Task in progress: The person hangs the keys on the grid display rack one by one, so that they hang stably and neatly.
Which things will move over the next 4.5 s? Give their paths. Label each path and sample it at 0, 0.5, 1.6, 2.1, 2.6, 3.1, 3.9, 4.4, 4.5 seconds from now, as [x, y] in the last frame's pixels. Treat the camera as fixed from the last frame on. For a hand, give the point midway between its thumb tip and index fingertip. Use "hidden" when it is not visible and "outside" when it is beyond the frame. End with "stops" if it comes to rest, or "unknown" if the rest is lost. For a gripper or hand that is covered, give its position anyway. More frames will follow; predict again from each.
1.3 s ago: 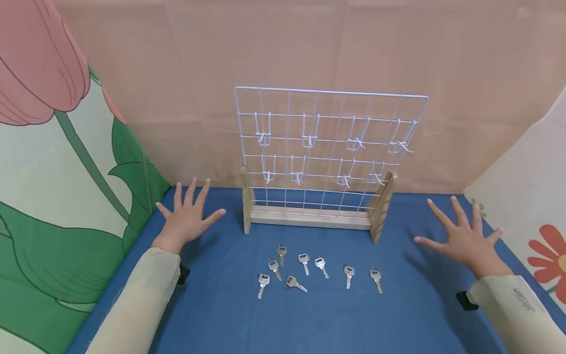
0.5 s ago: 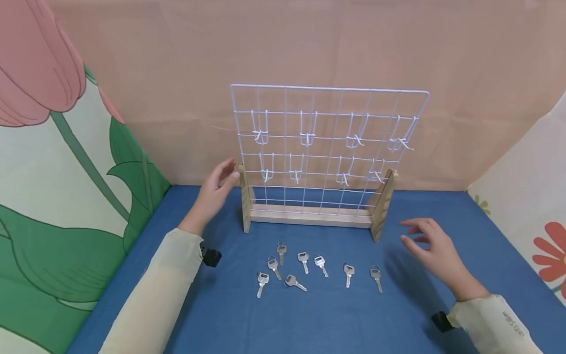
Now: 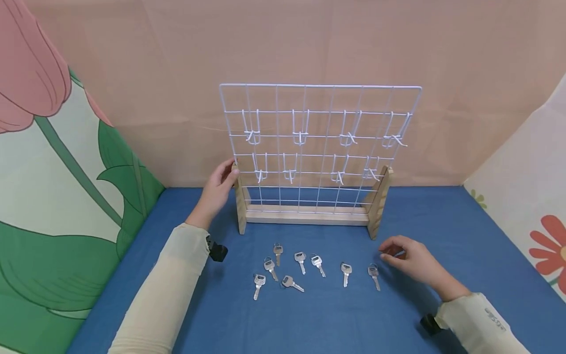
silver key with ring: [374, 276] [373, 276] [373, 236] [378, 207] [395, 174] [398, 160] [390, 153] stops
right hand: [376, 254] [370, 267] [373, 229] [384, 199] [400, 165] [404, 150] [358, 219] [336, 269] [335, 270]

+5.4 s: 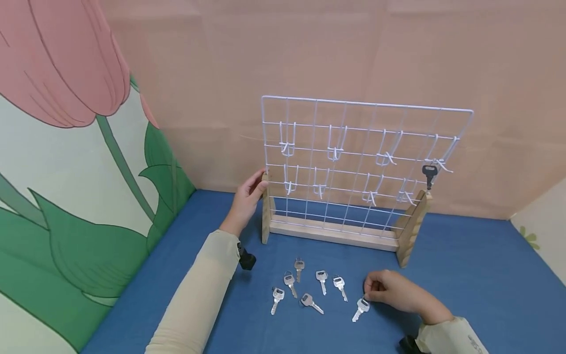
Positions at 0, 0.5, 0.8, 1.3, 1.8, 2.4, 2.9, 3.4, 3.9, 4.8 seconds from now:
silver key with ring: [361, 309] [365, 278] [379, 249] [412, 217] [408, 212] [404, 206] stops
right hand: [361, 296] [362, 274] [380, 248] [413, 209] [409, 201] [414, 212] [365, 247] [336, 272] [333, 277] [333, 275]

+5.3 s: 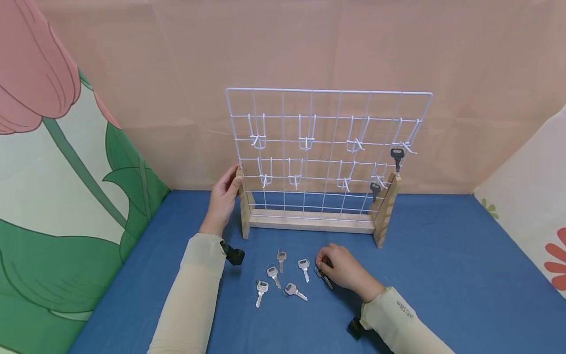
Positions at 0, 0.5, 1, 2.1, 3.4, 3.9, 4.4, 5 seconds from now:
silver key with ring: [325, 277] [319, 260] [325, 241] [356, 162] [352, 155] stops
silver key with ring: [304, 268] [304, 268] [304, 268] [304, 268] [304, 268] [304, 269] [304, 273] [308, 242]
right hand: [315, 266] [322, 251] [328, 232] [357, 151] [310, 239] [304, 263] [303, 263] [306, 241]

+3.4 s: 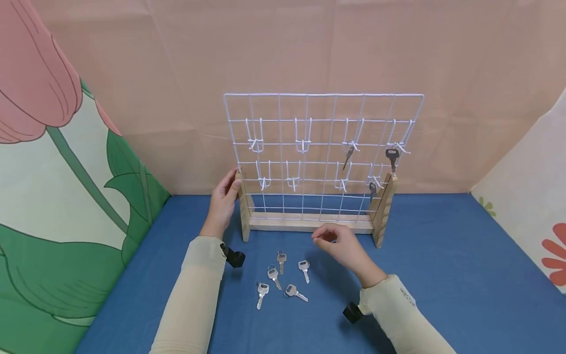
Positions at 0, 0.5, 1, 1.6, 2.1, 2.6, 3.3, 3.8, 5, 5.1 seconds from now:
silver key with ring: [304, 269] [304, 270] [304, 273] [307, 243] [333, 220] [342, 209] [342, 199] [339, 191] stops
right hand: [310, 240] [304, 264] [303, 264] [305, 242] [332, 210] [344, 201] [342, 190] [337, 208] [284, 292] [284, 292]

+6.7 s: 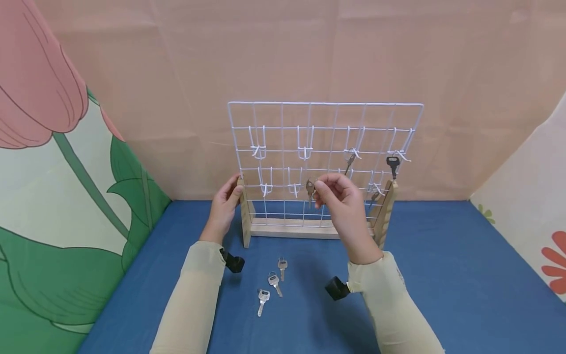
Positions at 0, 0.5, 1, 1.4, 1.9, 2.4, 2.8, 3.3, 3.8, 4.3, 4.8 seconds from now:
silver key with ring: [310, 192] [303, 172] [300, 169] [304, 164] stops
silver key with ring: [282, 268] [282, 268] [282, 268] [282, 268] [282, 268] [282, 268] [282, 268] [285, 257] [287, 231] [297, 221] [300, 218]
right hand: [311, 184] [303, 163] [301, 160] [301, 175] [287, 232] [280, 254] [277, 258] [285, 246] [284, 224] [296, 211] [299, 206]

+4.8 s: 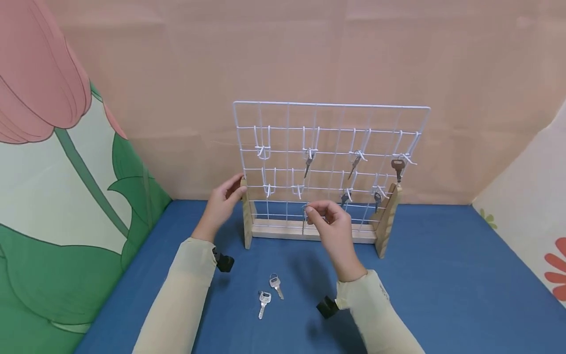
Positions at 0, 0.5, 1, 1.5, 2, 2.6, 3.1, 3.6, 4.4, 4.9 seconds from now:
silver key with ring: [304, 219] [301, 206] [299, 200] stops
silver key with ring: [276, 286] [276, 286] [276, 286] [276, 286] [276, 287] [272, 262] [279, 233] [269, 192] [262, 167] [263, 165]
right hand: [303, 208] [298, 195] [301, 205] [273, 263] [270, 278] [272, 257] [275, 225] [267, 181] [259, 154] [273, 194]

